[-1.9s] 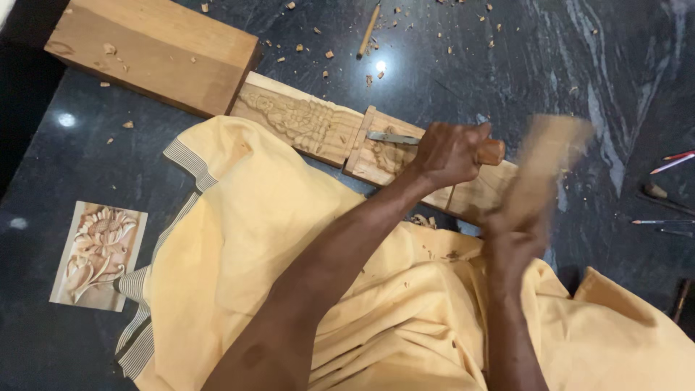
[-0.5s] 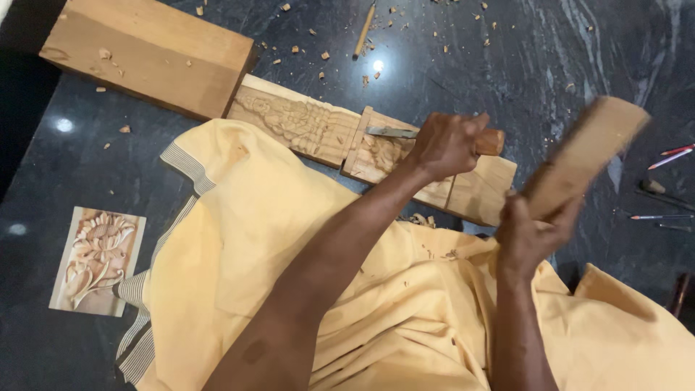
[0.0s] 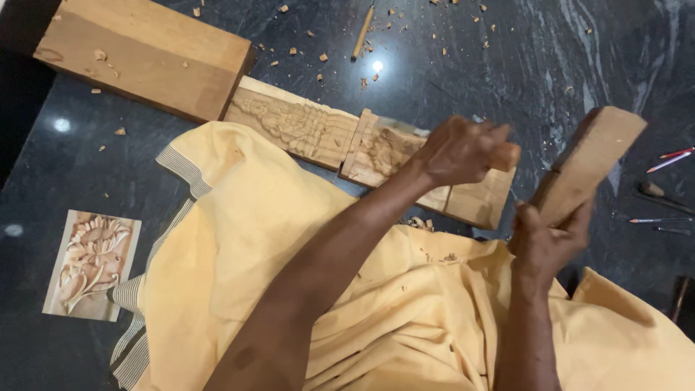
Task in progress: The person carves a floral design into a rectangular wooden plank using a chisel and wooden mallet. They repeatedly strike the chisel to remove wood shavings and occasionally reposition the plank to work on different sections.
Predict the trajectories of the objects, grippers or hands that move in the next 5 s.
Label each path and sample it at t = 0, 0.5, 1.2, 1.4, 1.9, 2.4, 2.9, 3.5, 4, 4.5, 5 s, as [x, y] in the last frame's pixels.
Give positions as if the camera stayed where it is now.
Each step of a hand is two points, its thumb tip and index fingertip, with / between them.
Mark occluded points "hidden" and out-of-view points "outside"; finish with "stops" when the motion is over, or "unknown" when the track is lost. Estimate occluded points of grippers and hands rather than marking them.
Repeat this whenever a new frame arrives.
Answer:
steel chisel with wooden handle: [448, 140] [444, 134] [437, 132] [437, 134] [442, 139] [441, 134] [441, 138] [442, 129] stops
wooden block mallet: [583, 172] [558, 159] [526, 156] [577, 163] [601, 166] [543, 153] [601, 166] [550, 157] [606, 159] [534, 152] [527, 156]
left hand: [492, 140]/[500, 149] [479, 137]/[493, 114] [471, 139]/[484, 120] [467, 138]/[486, 121] [482, 150]/[497, 122] [475, 138]/[480, 127] [473, 141]/[485, 130] [486, 139]/[498, 141] [474, 138]/[481, 121] stops
right hand: [522, 203]/[568, 177] [513, 204]/[569, 175] [498, 197]/[540, 164] [502, 201]/[540, 183] [534, 202]/[584, 178] [524, 202]/[589, 175] [512, 194]/[581, 176] [499, 200]/[541, 168] [534, 202]/[592, 173] [499, 195]/[549, 164] [489, 196]/[535, 161]

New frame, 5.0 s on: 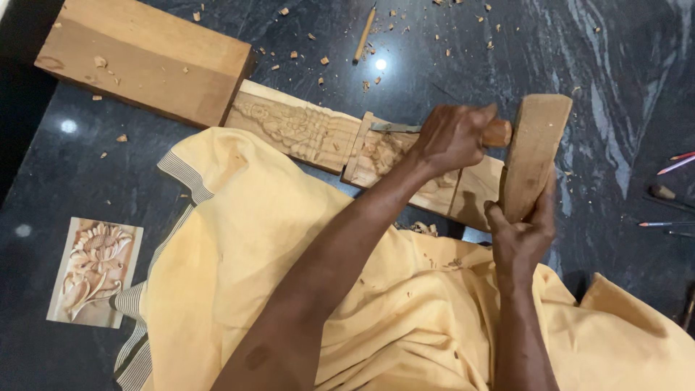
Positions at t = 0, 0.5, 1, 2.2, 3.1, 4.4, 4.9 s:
steel chisel with wooden handle: [441, 130] [444, 134] [441, 133] [441, 135] [453, 148] [443, 143] [438, 147]
wooden block mallet: [533, 159] [598, 160] [531, 160] [541, 159] [571, 165] [625, 173] [536, 164]
left hand: [477, 134]/[486, 121] [478, 144]/[486, 125] [471, 140]/[488, 123] [473, 141]/[486, 127] [493, 156]/[514, 158] [479, 153]/[491, 124] [472, 156]/[486, 136]
right hand: [494, 199]/[541, 163] [530, 201]/[585, 178] [495, 202]/[545, 170] [501, 208]/[558, 176] [514, 205]/[560, 171] [551, 210]/[637, 185] [512, 209]/[564, 181]

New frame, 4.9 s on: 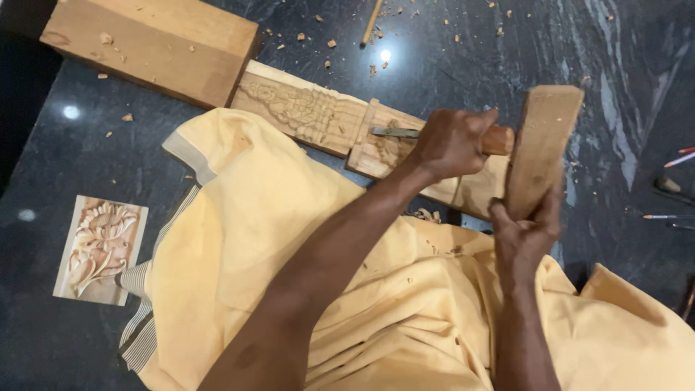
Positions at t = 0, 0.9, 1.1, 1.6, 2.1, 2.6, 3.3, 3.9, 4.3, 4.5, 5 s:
steel chisel with wooden handle: [443, 136] [453, 144] [442, 138] [461, 148] [447, 139] [440, 138] [449, 137] stops
wooden block mallet: [542, 153] [586, 167] [609, 166] [583, 162] [609, 164] [572, 154] [627, 162] [620, 171] [625, 171] [579, 159] [622, 169]
left hand: [477, 146]/[492, 126] [487, 155]/[504, 143] [476, 151]/[495, 129] [497, 160]/[517, 138] [490, 145]/[494, 125] [475, 141]/[489, 120] [489, 141]/[494, 122] [484, 145]/[493, 128] [486, 142]/[498, 125] [485, 152]/[497, 137] [482, 144]/[496, 125]
right hand: [515, 199]/[570, 171] [527, 205]/[571, 175] [538, 208]/[603, 178] [521, 201]/[578, 173] [532, 207]/[604, 176] [528, 206]/[589, 170] [553, 205]/[625, 177] [533, 204]/[590, 185] [535, 203]/[587, 179] [522, 203]/[562, 175] [538, 204]/[589, 183]

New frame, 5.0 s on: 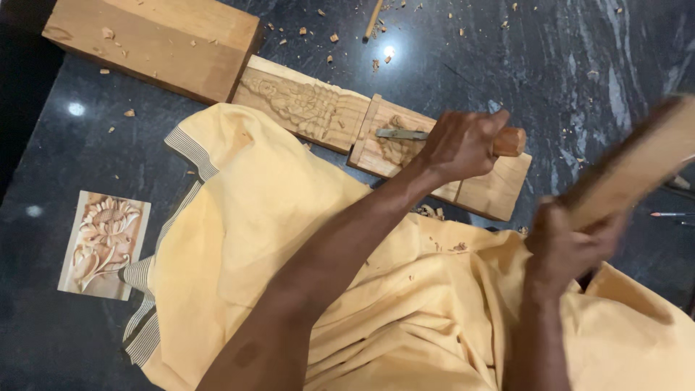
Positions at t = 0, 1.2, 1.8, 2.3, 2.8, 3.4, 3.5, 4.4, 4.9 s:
wooden block mallet: [630, 166] [635, 174] [573, 158] [629, 169] [579, 166] [581, 173] [531, 169] [618, 163] [556, 144]
left hand: [486, 141]/[501, 121] [491, 139]/[510, 114] [486, 143]/[502, 124] [481, 141]/[500, 126] [482, 145]/[498, 133] [472, 149]/[492, 133] [476, 173]/[485, 145] [488, 147]/[496, 130] [493, 148]/[510, 123]
right hand: [544, 201]/[596, 180] [563, 204]/[611, 187] [535, 201]/[573, 180] [539, 203]/[579, 179] [516, 207]/[557, 185] [509, 206]/[541, 185] [498, 210]/[534, 179] [541, 206]/[597, 176] [517, 195]/[587, 166]

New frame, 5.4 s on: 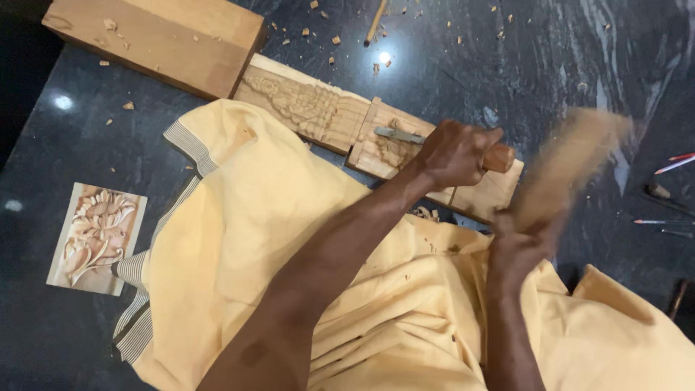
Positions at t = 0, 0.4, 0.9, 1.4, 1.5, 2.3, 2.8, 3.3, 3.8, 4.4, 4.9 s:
steel chisel with wooden handle: [444, 144] [440, 144] [447, 140] [443, 139] [441, 139] [449, 148] [451, 131] [453, 144] [451, 146] [445, 146] [443, 146]
wooden block mallet: [565, 172] [536, 169] [613, 170] [541, 160] [544, 160] [613, 169] [628, 151] [571, 153] [549, 162] [554, 169] [544, 172]
left hand: [476, 160]/[497, 137] [475, 157]/[496, 145] [486, 154]/[500, 124] [483, 158]/[500, 148] [481, 155]/[497, 136] [492, 156]/[507, 122] [496, 137]/[493, 119] [493, 154]/[505, 119] [486, 155]/[501, 135] [478, 148]/[497, 131] [492, 163]/[514, 159]
right hand: [488, 213]/[547, 180] [492, 206]/[542, 176] [534, 210]/[602, 184] [500, 204]/[565, 175] [503, 201]/[568, 172] [538, 211]/[598, 184] [542, 205]/[636, 183] [520, 201]/[588, 168] [513, 206]/[560, 177] [506, 211]/[548, 183] [499, 211]/[534, 180]

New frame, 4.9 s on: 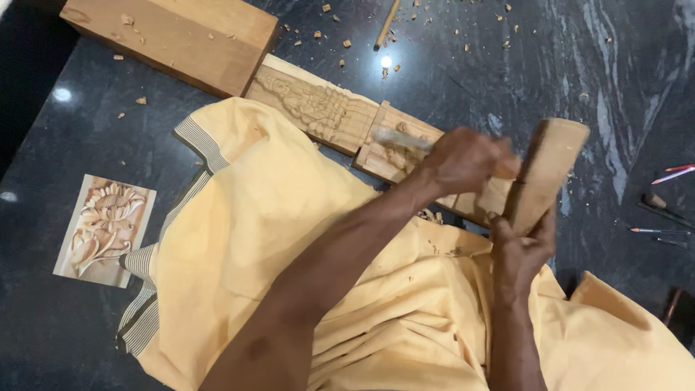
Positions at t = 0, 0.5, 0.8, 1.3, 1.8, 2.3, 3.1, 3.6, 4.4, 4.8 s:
wooden block mallet: [545, 178] [641, 190] [545, 170] [641, 211] [616, 181] [554, 174] [547, 176] [575, 178] [546, 176] [595, 180]
left hand: [494, 168]/[515, 165] [483, 157]/[497, 139] [480, 153]/[501, 131] [486, 153]/[501, 132] [485, 155]/[497, 135] [486, 165]/[501, 152] [477, 167]/[497, 141] [474, 167]/[489, 142] [473, 164]/[493, 138] [490, 158]/[499, 152]
right hand: [500, 215]/[534, 186] [566, 218]/[634, 203] [509, 213]/[569, 185] [579, 227]/[626, 222] [520, 207]/[559, 192] [505, 212]/[553, 184] [507, 216]/[564, 188] [508, 217]/[556, 200] [494, 213]/[541, 189] [525, 211]/[575, 193]

